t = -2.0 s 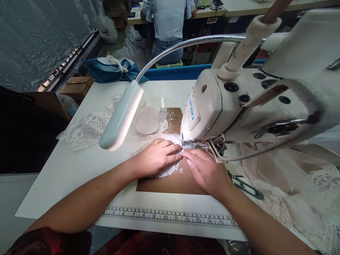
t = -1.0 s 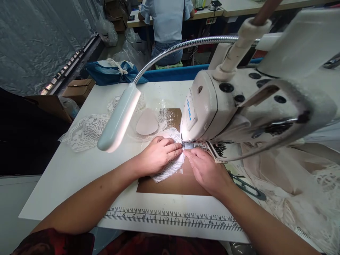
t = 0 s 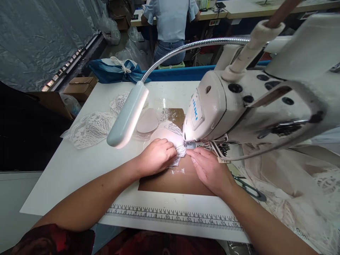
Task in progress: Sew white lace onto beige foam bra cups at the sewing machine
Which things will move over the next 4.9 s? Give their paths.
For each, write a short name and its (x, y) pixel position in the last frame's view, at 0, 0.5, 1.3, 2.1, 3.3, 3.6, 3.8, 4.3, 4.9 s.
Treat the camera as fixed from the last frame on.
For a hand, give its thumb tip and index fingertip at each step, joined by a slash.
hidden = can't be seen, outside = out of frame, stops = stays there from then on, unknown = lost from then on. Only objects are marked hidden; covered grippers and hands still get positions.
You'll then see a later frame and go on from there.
beige foam bra cup with white lace: (167, 140) (167, 141) (166, 145) (166, 145) (165, 141) (165, 136) (164, 135) (167, 147) (164, 148)
left hand: (177, 157)/(172, 158) (177, 157)/(175, 155) (175, 160)/(182, 151) (174, 164)/(183, 162) (174, 159)/(184, 149) (172, 154)/(184, 148) (173, 151)/(182, 145) (174, 166)/(173, 149) (177, 163)/(177, 166)
right hand: (195, 158)/(184, 152) (197, 161)/(182, 154) (199, 161)/(185, 151) (199, 171)/(184, 167) (199, 166)/(185, 159) (199, 160)/(185, 151) (199, 160)/(184, 150) (197, 162)/(189, 153) (194, 163)/(184, 155)

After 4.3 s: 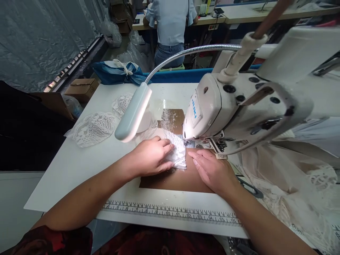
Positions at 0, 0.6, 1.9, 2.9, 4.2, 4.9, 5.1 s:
beige foam bra cup with white lace: (167, 146) (165, 147) (162, 147) (158, 135) (168, 166) (166, 176) (172, 197)
black thread snips: (249, 188) (249, 188) (249, 188) (249, 188) (229, 172) (219, 179) (196, 170)
left hand: (174, 163)/(174, 147) (178, 160)/(177, 164) (181, 167)/(184, 156) (170, 147)/(178, 140) (169, 184)/(173, 184) (163, 163)/(169, 153) (175, 176)/(180, 167)
right hand: (197, 160)/(189, 152) (194, 161)/(184, 153) (192, 169)/(188, 169) (187, 161)/(183, 151) (229, 173)/(225, 168) (210, 175)/(202, 163) (186, 173)/(184, 165)

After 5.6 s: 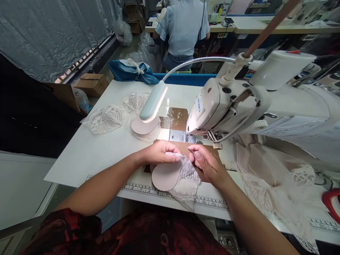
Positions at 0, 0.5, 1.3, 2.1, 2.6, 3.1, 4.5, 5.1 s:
beige foam bra cup with white lace: (173, 178) (173, 181) (178, 180) (171, 190) (176, 191) (192, 188) stops
beige foam bra cup with white lace: (145, 127) (145, 127) (145, 127) (145, 127) (145, 127) (152, 150) (158, 173) (163, 170)
black thread snips: (194, 154) (190, 160) (197, 160) (182, 163) (190, 155) (196, 167) (183, 155) (185, 152)
left hand: (182, 160)/(180, 160) (183, 162)/(177, 166) (160, 157)/(160, 151) (179, 166)/(176, 170) (176, 162)/(172, 163) (164, 137)/(159, 138) (178, 159)/(174, 161) (165, 163)/(171, 157)
right hand: (194, 152)/(187, 151) (184, 161)/(181, 159) (189, 160)/(187, 161) (182, 165)/(178, 161) (186, 159)/(184, 154) (198, 168)/(194, 170) (178, 157)/(175, 155) (178, 154)/(178, 156)

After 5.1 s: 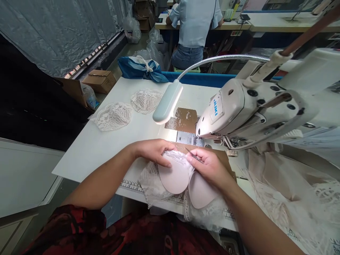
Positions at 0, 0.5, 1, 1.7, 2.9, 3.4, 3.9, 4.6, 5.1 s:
black thread snips: (195, 157) (194, 156) (191, 154) (187, 152) (189, 156) (188, 153) (188, 152) (189, 156) (187, 156)
left hand: (172, 166)/(179, 160) (178, 159)/(179, 155) (184, 155)/(182, 158) (187, 158)/(186, 160) (185, 161)/(184, 162) (173, 160)/(178, 151) (185, 157)/(185, 158) (186, 159)/(183, 162) (187, 162)/(174, 164)
right hand: (186, 157)/(186, 160) (184, 156)/(185, 161) (192, 156)/(187, 152) (185, 157)/(183, 150) (188, 156)/(186, 157) (184, 156)/(183, 161) (190, 154)/(185, 150) (188, 157)/(184, 156) (187, 156)/(183, 158)

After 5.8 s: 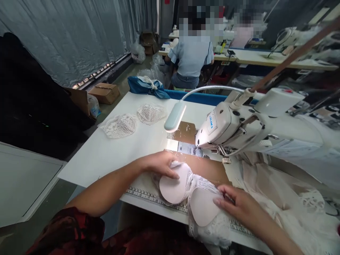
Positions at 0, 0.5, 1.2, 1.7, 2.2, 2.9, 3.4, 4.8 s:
beige foam bra cup with white lace: (205, 208) (160, 147) (116, 124) (119, 123) stops
beige foam bra cup with white lace: (174, 183) (140, 121) (151, 114) stops
black thread snips: (227, 198) (179, 147) (177, 156) (246, 215) (262, 230) (267, 236) hidden (219, 182)
beige bra cup with loose lace and mesh: hidden hidden hidden hidden (271, 190) (303, 205) (156, 240) (115, 168)
beige bra cup with loose lace and mesh: hidden hidden hidden hidden (303, 221) outside (253, 222) (156, 165)
left hand: (179, 179)/(176, 172) (126, 122)/(127, 122) (150, 132)/(148, 127) (190, 231)/(191, 230) (281, 183)/(265, 168) (331, 190)/(319, 192) (207, 186)/(205, 192) (133, 160)/(137, 138)
right hand: (214, 197)/(217, 197) (172, 148)/(167, 140) (179, 158)/(167, 150) (242, 214)/(234, 197) (262, 235)/(251, 219) (263, 235)/(251, 219) unknown

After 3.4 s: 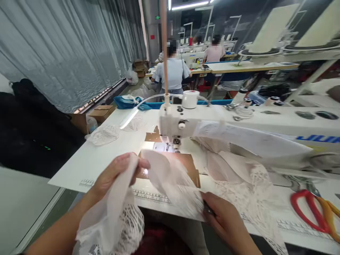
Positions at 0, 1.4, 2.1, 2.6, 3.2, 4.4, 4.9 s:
black thread snips: hidden (185, 172) (197, 176) stops
beige bra cup with loose lace and mesh: (113, 212) (97, 171) (98, 161) stops
beige bra cup with loose lace and mesh: (171, 181) (128, 162) (135, 178) (128, 220) (140, 192) (138, 189) (138, 190)
left hand: (134, 157)/(140, 164) (108, 160)/(113, 142) (138, 191)/(140, 187) (111, 236)/(137, 194) (137, 195)/(144, 182) (137, 192)/(143, 185) (142, 181)/(143, 186)

